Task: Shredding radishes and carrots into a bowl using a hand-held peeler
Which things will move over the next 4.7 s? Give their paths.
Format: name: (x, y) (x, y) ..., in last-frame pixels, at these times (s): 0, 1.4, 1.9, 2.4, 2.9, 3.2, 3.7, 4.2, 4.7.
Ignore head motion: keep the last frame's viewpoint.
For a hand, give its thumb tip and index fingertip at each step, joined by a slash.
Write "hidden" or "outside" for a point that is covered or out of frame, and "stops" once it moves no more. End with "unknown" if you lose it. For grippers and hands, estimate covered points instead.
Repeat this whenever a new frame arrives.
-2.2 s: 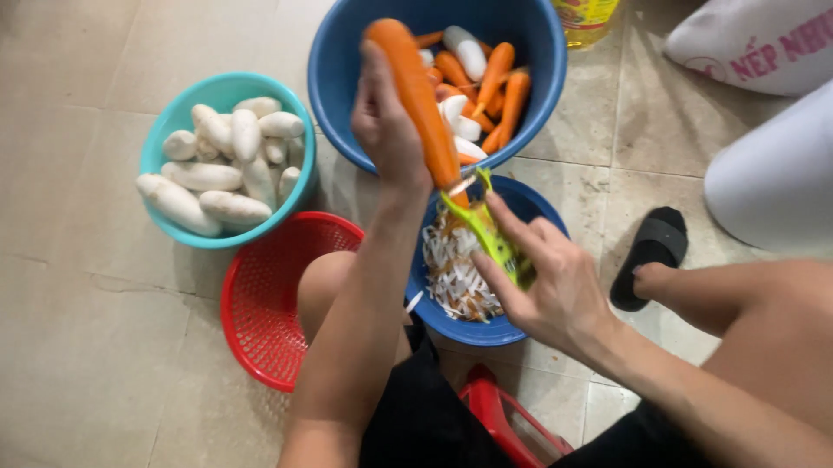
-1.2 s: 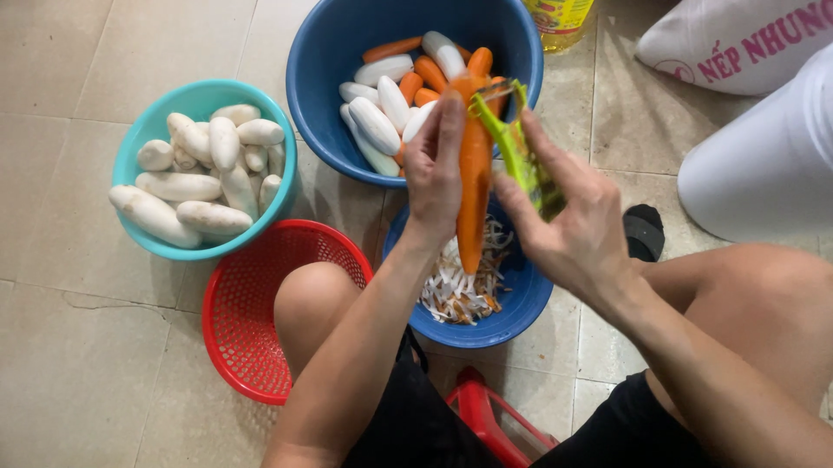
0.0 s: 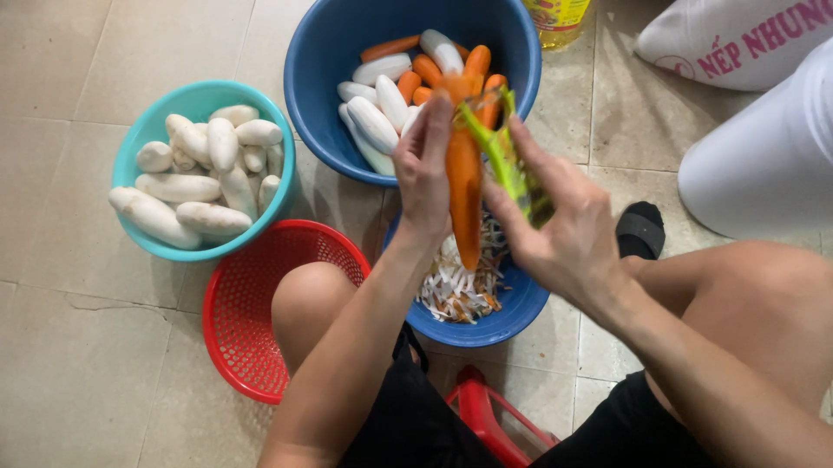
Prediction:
large orange carrot: (463, 166) (402, 124) (439, 155) (467, 175) (352, 119) (432, 153) (465, 174) (350, 113) (447, 162)
lime green hand peeler: (505, 156) (468, 231) (499, 176) (508, 148) (477, 228) (491, 177) (518, 143) (467, 257) (500, 164)
left hand: (437, 104)/(460, 95) (360, 72)/(384, 66) (400, 85)/(432, 78) (444, 103)/(467, 93) (296, 67)/(375, 62) (403, 85)/(441, 79) (448, 109)/(478, 103) (296, 56)/(350, 47) (417, 92)/(449, 93)
right hand: (487, 194)/(510, 122) (462, 261)/(471, 195) (484, 204)/(506, 131) (489, 186)/(516, 112) (470, 260)/(478, 193) (480, 207)/(499, 134) (500, 177)/(525, 103) (464, 283)/(466, 221) (486, 199)/(508, 125)

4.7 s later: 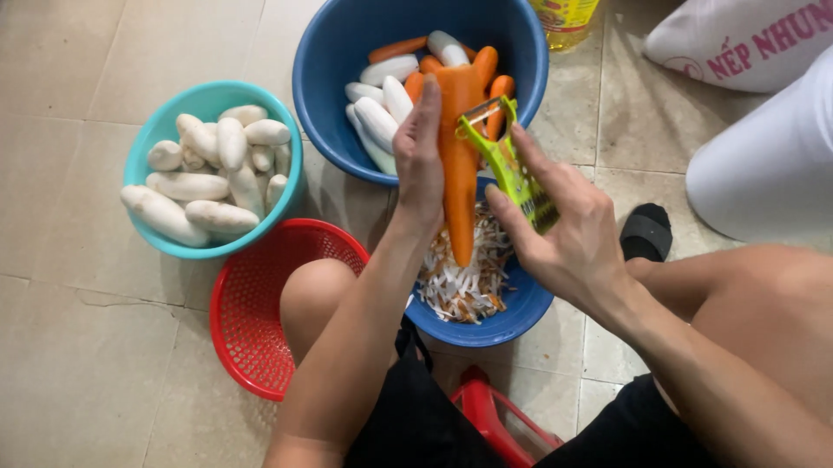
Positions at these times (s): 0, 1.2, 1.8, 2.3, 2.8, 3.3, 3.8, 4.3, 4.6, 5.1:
large orange carrot: (458, 159) (378, 136) (420, 104) (453, 69) stops
lime green hand peeler: (508, 164) (539, 199) (578, 154) (576, 154) (561, 164) (558, 162) (556, 164) (561, 163) (553, 165) (546, 174)
left hand: (426, 91)/(457, 92) (311, 84)/(374, 89) (415, 129)/(390, 130) (444, 198)/(458, 191) (448, 200)/(449, 176) (445, 192)/(440, 200) (435, 222)/(426, 209) (446, 209)/(447, 211) (437, 271)/(423, 271) (433, 293)/(423, 291)
right hand: (494, 198)/(516, 124) (526, 227)/(536, 170) (560, 179)/(579, 122) (560, 183)/(575, 122) (544, 192)/(560, 127) (541, 192)/(556, 127) (540, 195)/(553, 127) (542, 193)/(556, 127) (534, 198)/(547, 129) (530, 206)/(541, 136)

